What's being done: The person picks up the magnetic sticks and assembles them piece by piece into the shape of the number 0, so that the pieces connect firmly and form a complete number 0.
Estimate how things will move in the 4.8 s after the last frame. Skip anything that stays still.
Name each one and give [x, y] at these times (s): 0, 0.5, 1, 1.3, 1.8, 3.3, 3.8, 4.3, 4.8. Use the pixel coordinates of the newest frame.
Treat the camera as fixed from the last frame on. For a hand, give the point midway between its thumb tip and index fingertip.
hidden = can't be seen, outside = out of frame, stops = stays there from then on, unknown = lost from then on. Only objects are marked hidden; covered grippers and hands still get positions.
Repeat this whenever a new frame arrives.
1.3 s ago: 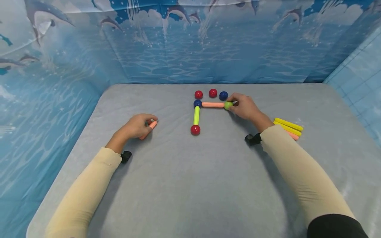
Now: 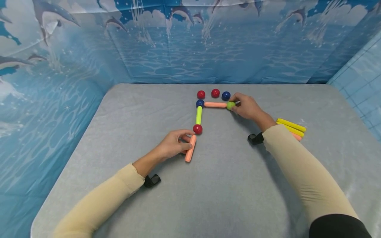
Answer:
left hand: [200, 141] [203, 140] [202, 139] [202, 138] [202, 138] [191, 126] [196, 126] [203, 129] [205, 128]
right hand: [237, 105] [237, 105] [237, 105] [236, 105] [236, 105] [253, 117] [260, 119] [253, 116] [246, 107]

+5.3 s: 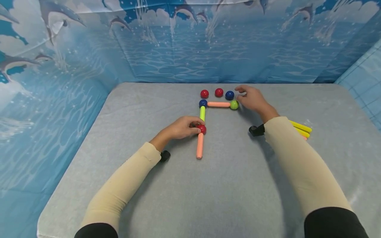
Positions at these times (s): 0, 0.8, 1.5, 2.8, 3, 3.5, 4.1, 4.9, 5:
blue magnetic ball: [230, 95] [230, 95] [235, 91] [205, 162] [202, 164] [200, 163] stops
right hand: [242, 93] [238, 93] [240, 88] [211, 164] [208, 166] [207, 166] stops

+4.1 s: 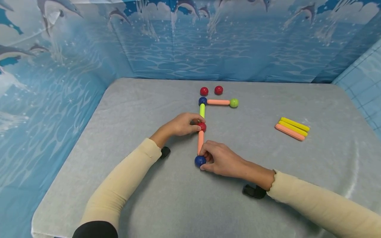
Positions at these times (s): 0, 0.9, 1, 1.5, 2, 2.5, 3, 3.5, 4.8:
salmon pink magnetic stick: [290, 132] [290, 132] [290, 132] [290, 132] [290, 132] [286, 130] [284, 133] [280, 136] [234, 156]
left hand: [209, 125] [209, 125] [209, 125] [206, 124] [203, 151] [205, 161] stops
right hand: [207, 164] [205, 164] [205, 163] [219, 156] [288, 129] [292, 132] [288, 134] [282, 137] [236, 155]

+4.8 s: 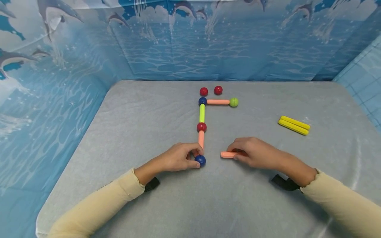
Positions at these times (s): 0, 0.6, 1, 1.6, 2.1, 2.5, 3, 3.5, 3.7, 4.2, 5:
salmon pink magnetic stick: [232, 155] [223, 161] stops
right hand: [235, 155] [225, 162] [223, 162] [219, 163] [219, 164] [220, 162] [232, 120] [229, 92] [229, 88] [227, 90] [226, 91]

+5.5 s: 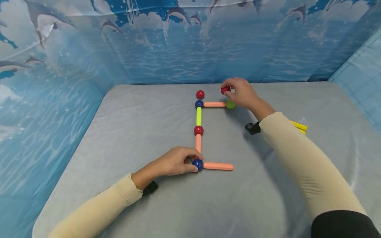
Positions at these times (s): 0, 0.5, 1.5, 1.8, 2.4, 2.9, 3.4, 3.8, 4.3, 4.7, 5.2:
red magnetic ball: [226, 90] [235, 112] [242, 159] [243, 164] [239, 166] stops
yellow magnetic stick: [301, 132] [301, 132] [301, 132] [301, 132] [301, 132] [301, 132] [301, 132] [301, 132] [301, 132] [301, 132] [286, 130]
right hand: [229, 91] [238, 112] [247, 161] [248, 165] [244, 167] [243, 168] [243, 168] [244, 166] [273, 131] [295, 125] [295, 130]

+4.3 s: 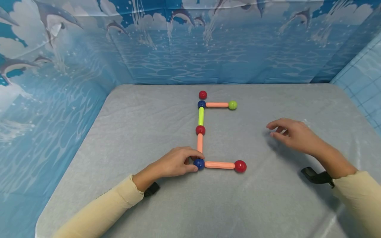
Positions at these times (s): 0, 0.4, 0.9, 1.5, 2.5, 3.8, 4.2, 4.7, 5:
yellow magnetic stick: [293, 130] [293, 130] [288, 132] [284, 131] [263, 136] [241, 150] [237, 149] stops
left hand: [207, 165] [206, 165] [206, 165] [206, 165] [206, 166] [207, 166] [207, 166] [206, 166] [202, 137]
right hand: [275, 132] [297, 126] [297, 132] [287, 130] [264, 129] [243, 138] stops

